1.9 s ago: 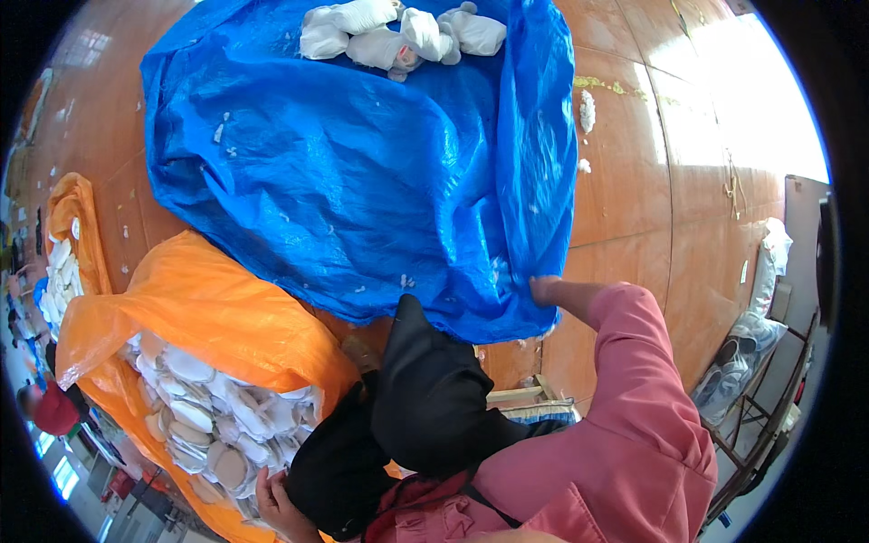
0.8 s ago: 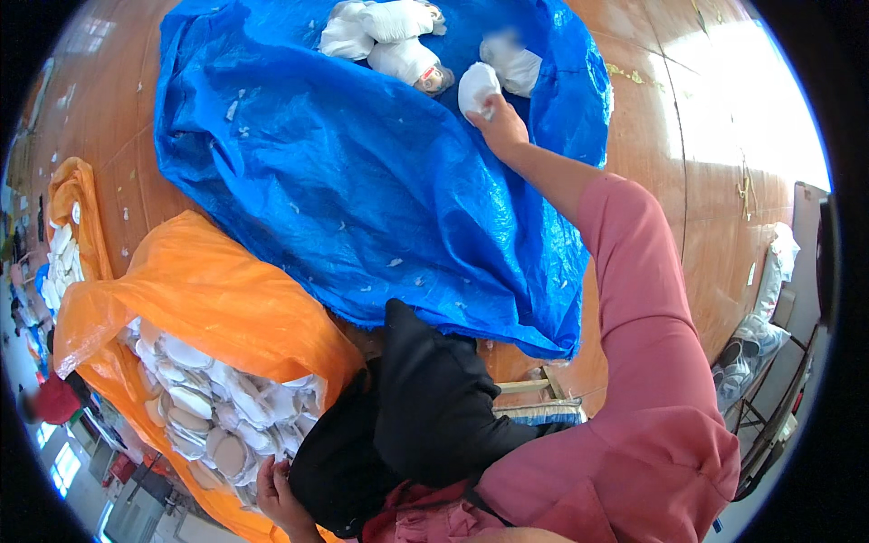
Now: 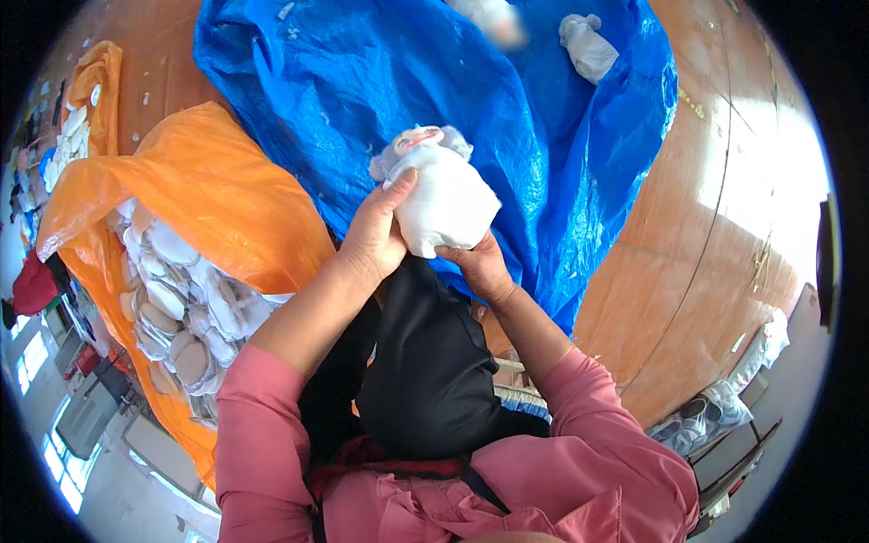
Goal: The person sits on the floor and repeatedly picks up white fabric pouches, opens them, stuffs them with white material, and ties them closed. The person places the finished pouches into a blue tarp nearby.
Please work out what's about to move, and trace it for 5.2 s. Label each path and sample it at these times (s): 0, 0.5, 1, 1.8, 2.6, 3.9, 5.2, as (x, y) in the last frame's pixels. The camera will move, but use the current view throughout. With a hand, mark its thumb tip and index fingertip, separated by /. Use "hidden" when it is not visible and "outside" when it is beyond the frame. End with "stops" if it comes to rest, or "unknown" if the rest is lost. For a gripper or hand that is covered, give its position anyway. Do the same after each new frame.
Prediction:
blue tarp bag: (434, 109) (434, 109) (434, 109) (434, 109) (434, 109) (443, 99) (319, 142)
white and grey plush doll: (437, 193) (446, 214) (438, 235) (428, 226) (563, 69) stops
left hand: (409, 171)/(421, 155) (452, 229)/(440, 192) (457, 244)/(441, 211) (429, 222)/(418, 196) (343, 255)/(343, 233) (263, 377)/(261, 370) (371, 372)/(381, 364)
right hand: (440, 249)/(450, 205) (464, 220)/(454, 174) (449, 233)/(450, 198) (439, 231)/(429, 212) (553, 103)/(577, 91) (530, 234)/(543, 201) (486, 389)/(483, 360)

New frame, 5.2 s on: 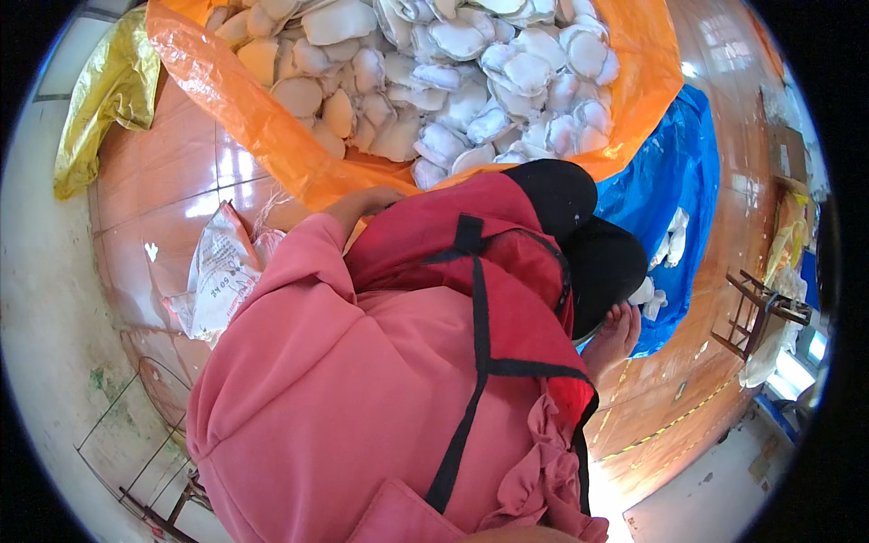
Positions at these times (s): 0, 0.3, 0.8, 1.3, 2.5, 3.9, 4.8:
white fabric pouch: hidden outside outside outside (479, 118) (537, 229) (547, 236)
left hand: (411, 206)/(409, 212) (393, 152)/(392, 156) (426, 14)/(410, 19) (445, 1)/(430, 8) (423, 142)/(427, 125) (530, 182)/(532, 158) (526, 225)/(547, 168)
right hand: (622, 312)/(628, 303) (559, 217)/(552, 221) (561, 177)/(564, 168) (560, 161)/(560, 159) (539, 121)/(537, 122) (552, 239)/(574, 212) (550, 255)/(545, 246)

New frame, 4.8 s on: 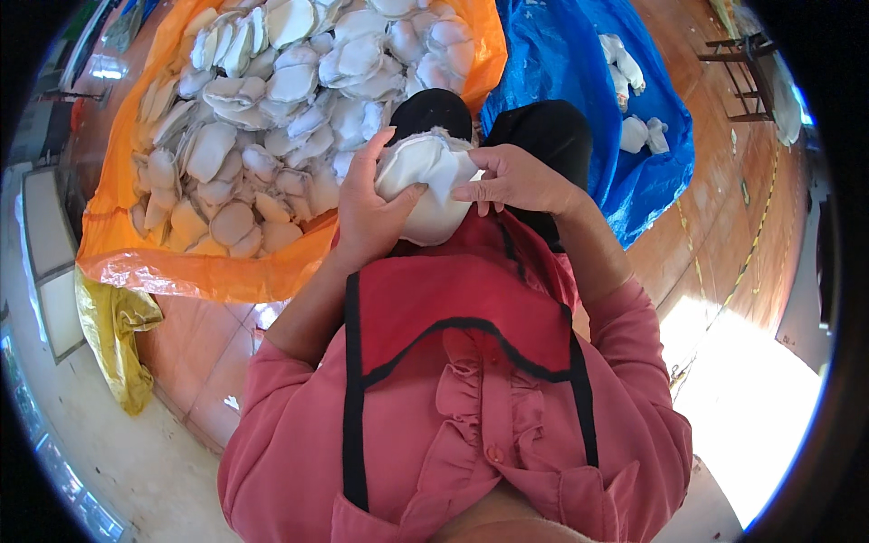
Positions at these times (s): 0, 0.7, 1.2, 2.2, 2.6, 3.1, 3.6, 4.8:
white fabric pouch: (426, 187) (419, 188) (428, 198) (432, 186) (444, 189) (456, 192) (448, 203) (415, 196)
left hand: (418, 188)/(388, 131) (403, 175)/(384, 137) (413, 182)/(399, 151) (421, 159)/(417, 142) (433, 163)/(429, 146) (430, 134)/(454, 140) (423, 168)/(446, 165) (394, 178)/(396, 163)
right hand: (454, 195)/(456, 188) (444, 208)/(436, 194) (439, 212)/(435, 202) (456, 194)/(438, 188) (450, 201)/(446, 186) (484, 154)/(441, 162) (447, 180)/(425, 173) (473, 158)/(443, 121)

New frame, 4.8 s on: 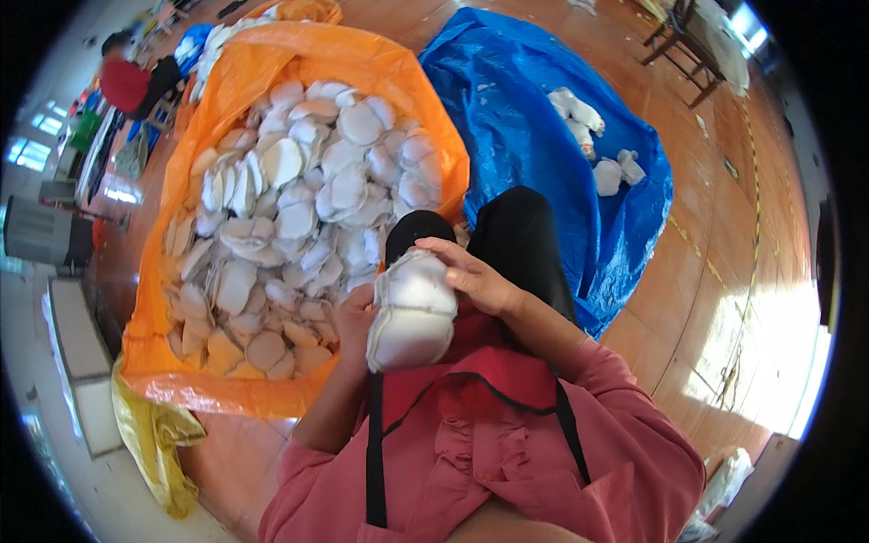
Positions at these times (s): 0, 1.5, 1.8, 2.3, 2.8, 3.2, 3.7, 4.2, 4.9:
white fabric pouch: (411, 311) (415, 344) (423, 340) (415, 351) (411, 346) (412, 349) (427, 357) (408, 353) (420, 363)
left hand: (393, 299)/(393, 285) (395, 351)/(409, 337) (415, 348)/(430, 333) (413, 352)/(418, 336) (407, 333)/(403, 323) (409, 331)/(396, 332) (417, 336)/(414, 342) (411, 335)/(423, 328) (400, 341)/(429, 336)
right hand: (447, 271)/(419, 244) (434, 309)/(418, 295) (426, 301)/(411, 295) (414, 329)/(422, 319) (411, 321)/(415, 314) (402, 316)/(403, 314) (418, 323)/(420, 327) (417, 315)/(404, 320) (434, 336)/(408, 349)

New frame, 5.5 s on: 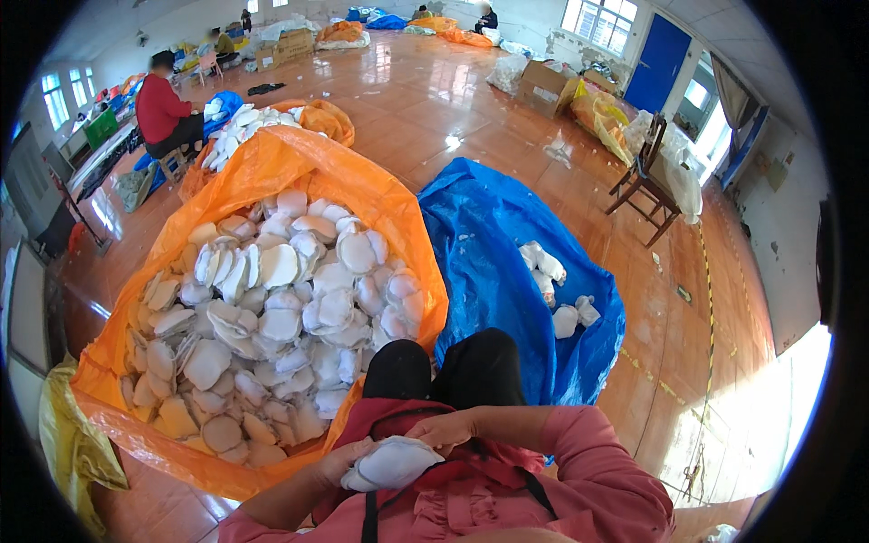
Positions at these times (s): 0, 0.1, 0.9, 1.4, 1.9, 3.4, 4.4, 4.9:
white fabric pouch: (392, 463) (391, 464) (394, 431) (388, 424) (391, 425) (387, 448) (400, 445) (401, 444)
left hand: (373, 444)/(404, 451) (374, 451)/(404, 455) (391, 431)/(389, 408) (381, 417)/(379, 396) (376, 415)/(374, 398) (355, 451)/(372, 424) (383, 445)/(393, 425) (408, 449)/(390, 422)
right hand: (411, 452)/(394, 462) (420, 457)/(393, 461) (420, 438)/(394, 408) (413, 422)/(394, 398) (393, 411)/(391, 394) (405, 437)/(383, 421) (405, 450)/(396, 424) (399, 442)/(394, 422)

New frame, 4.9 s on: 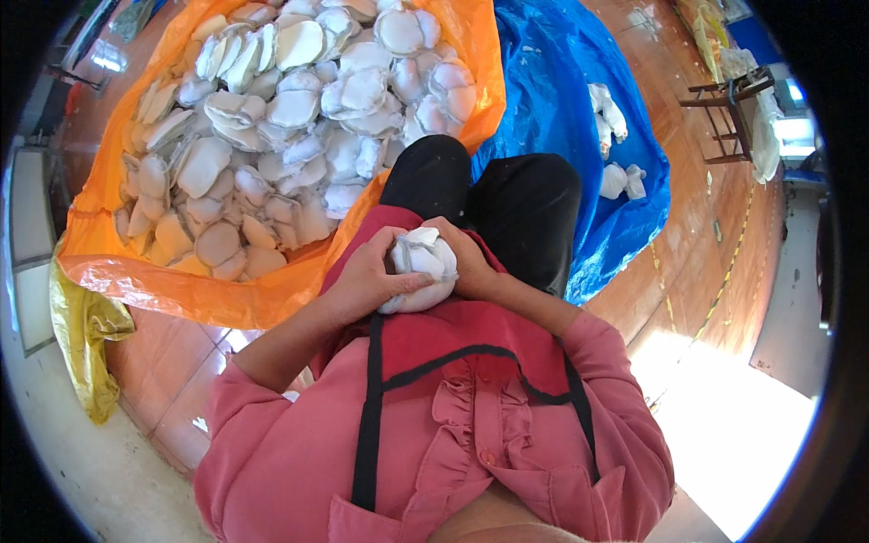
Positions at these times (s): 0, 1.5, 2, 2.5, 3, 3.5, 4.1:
white fabric pouch: (420, 269) (419, 275) (404, 254) (406, 248) (419, 253) (418, 249) (412, 244)
left hand: (429, 282)/(412, 239) (416, 282)/(406, 245) (395, 261)/(376, 225) (399, 267)/(378, 215) (402, 274)/(393, 219) (389, 281)/(390, 252) (389, 254)/(404, 274)
right hand: (416, 264)/(415, 237) (436, 299)/(424, 241) (452, 246)/(431, 212) (427, 234)/(419, 203) (436, 238)/(427, 206) (439, 236)/(433, 202) (424, 229)/(425, 200)

